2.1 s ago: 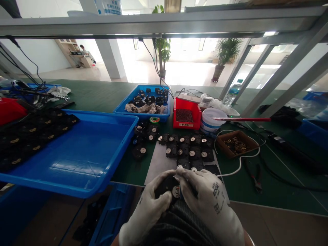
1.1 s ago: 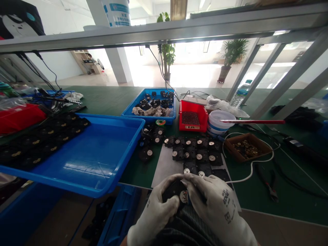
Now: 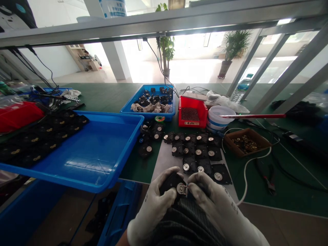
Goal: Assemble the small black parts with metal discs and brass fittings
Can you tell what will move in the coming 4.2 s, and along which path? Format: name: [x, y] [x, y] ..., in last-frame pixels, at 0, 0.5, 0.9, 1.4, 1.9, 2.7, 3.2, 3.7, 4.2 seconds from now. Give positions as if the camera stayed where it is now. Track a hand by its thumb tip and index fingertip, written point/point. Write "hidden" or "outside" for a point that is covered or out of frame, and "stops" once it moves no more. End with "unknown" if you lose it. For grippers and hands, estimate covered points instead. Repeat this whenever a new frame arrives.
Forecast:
black plastic part with metal disc: [168, 138] [168, 138] [168, 138] [168, 138] [168, 138] [168, 138] [170, 137] [204, 173] [197, 187]
small dark blue hand tool with metal tip: [195, 184] [194, 184] [195, 185] [195, 186] [195, 187] [230, 188] [257, 189] [223, 171] [225, 190]
left hand: [177, 191]/[179, 170] [178, 192]/[181, 172] [178, 192]/[181, 172] [176, 194]/[180, 173] [175, 194]/[180, 173] [159, 130]/[162, 119] [169, 143]/[172, 133] [186, 176]/[215, 160] [205, 198]/[204, 180]
right hand: [190, 185]/[187, 187] [189, 184]/[185, 187] [189, 184]/[186, 188] [187, 185]/[186, 190] [186, 185]/[186, 191] [227, 185]/[221, 179] [229, 179]/[238, 186] [210, 170]/[204, 162] [206, 185]/[200, 175]

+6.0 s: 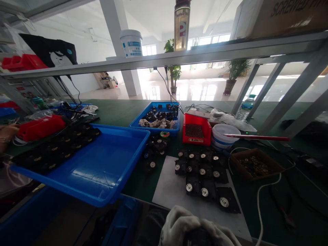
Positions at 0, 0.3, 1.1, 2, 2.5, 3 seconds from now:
black plastic part with metal disc: hidden [194, 218] [188, 204] [183, 211] stops
small dark blue hand tool with metal tip: hidden hidden [219, 220] [204, 210] [199, 207] [200, 207]

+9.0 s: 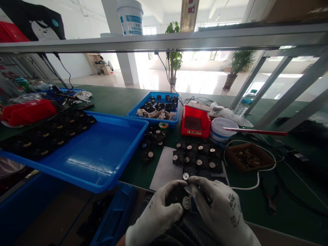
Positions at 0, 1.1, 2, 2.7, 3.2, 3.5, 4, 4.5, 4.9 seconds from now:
black plastic part with metal disc: [178, 158] [178, 158] [178, 158] [178, 156] [176, 165] [192, 191] [193, 202] [189, 187] [193, 193]
small dark blue hand tool with metal tip: [197, 194] hidden hidden hidden hidden [212, 184] [219, 203] [210, 194] [216, 191]
left hand: [180, 211]/[188, 186] [181, 208]/[188, 183] [155, 125]/[152, 119] [179, 163]/[176, 139] [175, 175]/[179, 147] [194, 212]/[196, 169] [200, 208]/[201, 193] [190, 184]/[188, 177] [196, 192]/[191, 177]

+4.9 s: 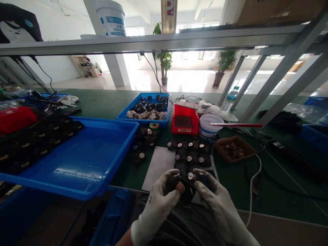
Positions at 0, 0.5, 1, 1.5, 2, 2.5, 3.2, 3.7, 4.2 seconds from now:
black plastic part with metal disc: [183, 189] [182, 190] [184, 192] [180, 194] [183, 199] [181, 198] [178, 197] stops
small dark blue hand tool with metal tip: [202, 183] [199, 192] [198, 192] [206, 196] [197, 197] [195, 195] [192, 194] stops
left hand: [184, 187]/[180, 173] [191, 197]/[186, 175] [194, 196]/[192, 183] [183, 197]/[183, 180] [184, 203]/[186, 181] [182, 202]/[185, 180] [179, 197]/[179, 181] unknown
right hand: [191, 180]/[191, 173] [184, 187]/[185, 183] [186, 186]/[183, 185] [202, 188]/[196, 180] [198, 188]/[190, 179] [194, 186]/[188, 179] [192, 187]/[185, 182] [190, 189]/[184, 182] [190, 188]/[183, 183]

